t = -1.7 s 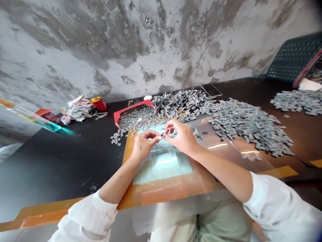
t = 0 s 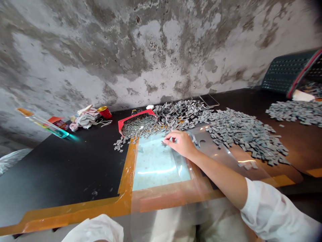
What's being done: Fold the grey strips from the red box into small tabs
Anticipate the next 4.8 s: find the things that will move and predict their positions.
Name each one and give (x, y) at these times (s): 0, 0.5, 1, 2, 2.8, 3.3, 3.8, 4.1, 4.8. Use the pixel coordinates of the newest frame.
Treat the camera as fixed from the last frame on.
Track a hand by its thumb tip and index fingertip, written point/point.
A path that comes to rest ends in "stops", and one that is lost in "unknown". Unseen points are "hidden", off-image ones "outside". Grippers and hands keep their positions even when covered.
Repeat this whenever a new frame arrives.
right hand: (165, 141)/(165, 143) (196, 118)/(195, 119) (165, 147)/(166, 148) (163, 141)/(163, 142) (164, 139)/(163, 141) (162, 140)/(161, 143) (165, 137)/(163, 136) (164, 138)/(161, 137) (161, 140)/(159, 139)

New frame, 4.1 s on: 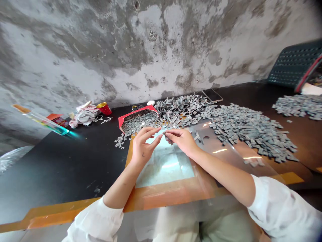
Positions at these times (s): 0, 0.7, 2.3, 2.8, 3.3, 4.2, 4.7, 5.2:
left hand: (161, 136)/(162, 129) (162, 138)/(162, 135) unknown
right hand: (166, 134)/(163, 134) (164, 136)/(161, 136) (163, 140)/(161, 139) (165, 137)/(163, 135) (166, 135)/(164, 134) (166, 136)/(164, 133) (164, 141)/(161, 137) (164, 140)/(163, 136)

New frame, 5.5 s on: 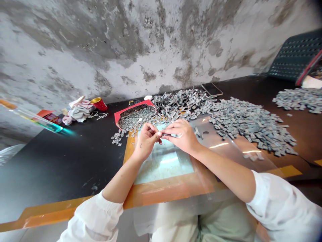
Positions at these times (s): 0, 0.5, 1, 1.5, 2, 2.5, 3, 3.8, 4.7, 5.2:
left hand: (163, 132)/(153, 131) (163, 132)/(154, 133) (162, 134)/(154, 134) (166, 138)/(166, 133) (164, 138)/(167, 133) (168, 138)/(168, 134) (165, 136)/(165, 133) (164, 134)/(158, 129) (163, 137)/(162, 137) (160, 136)/(162, 137)
right hand: (162, 137)/(160, 133) (162, 137)/(162, 132) (162, 136)/(163, 122) (164, 136)/(166, 129) (169, 133)/(167, 129) (170, 135)/(167, 129) (167, 134)/(173, 129) (166, 135)/(162, 134) stops

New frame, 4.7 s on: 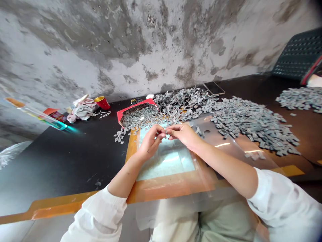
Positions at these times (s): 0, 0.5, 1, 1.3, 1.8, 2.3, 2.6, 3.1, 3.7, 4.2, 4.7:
left hand: (165, 135)/(164, 135) (162, 134)/(164, 135) (161, 131)/(162, 134) (163, 133)/(162, 136) (163, 132)/(162, 135) (162, 132)/(162, 132) (164, 132)/(164, 128) (168, 131)/(166, 126) (166, 130)/(163, 132) (167, 132)/(167, 132) (167, 132)/(167, 135)
right hand: (165, 131)/(165, 131) (166, 132)/(165, 132) (165, 132)/(163, 131) (165, 133)/(163, 132) (166, 132)/(165, 128) (166, 132)/(169, 122) (166, 131)/(174, 126) (171, 130)/(180, 125) (169, 127)/(171, 123) (168, 129)/(167, 127) (168, 132)/(168, 134)

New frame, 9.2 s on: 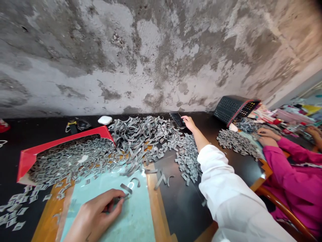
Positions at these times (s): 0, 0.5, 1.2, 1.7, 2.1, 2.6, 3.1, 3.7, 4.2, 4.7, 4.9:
right hand: (184, 119)/(181, 118) (184, 118)/(180, 116) (184, 118)/(180, 117) (181, 118)/(179, 115) (180, 116)/(178, 113) (179, 120)/(179, 113) (183, 121)/(181, 114) (179, 116)/(177, 113) (180, 117)/(177, 113) (182, 120)/(179, 115) (184, 121)/(179, 117)

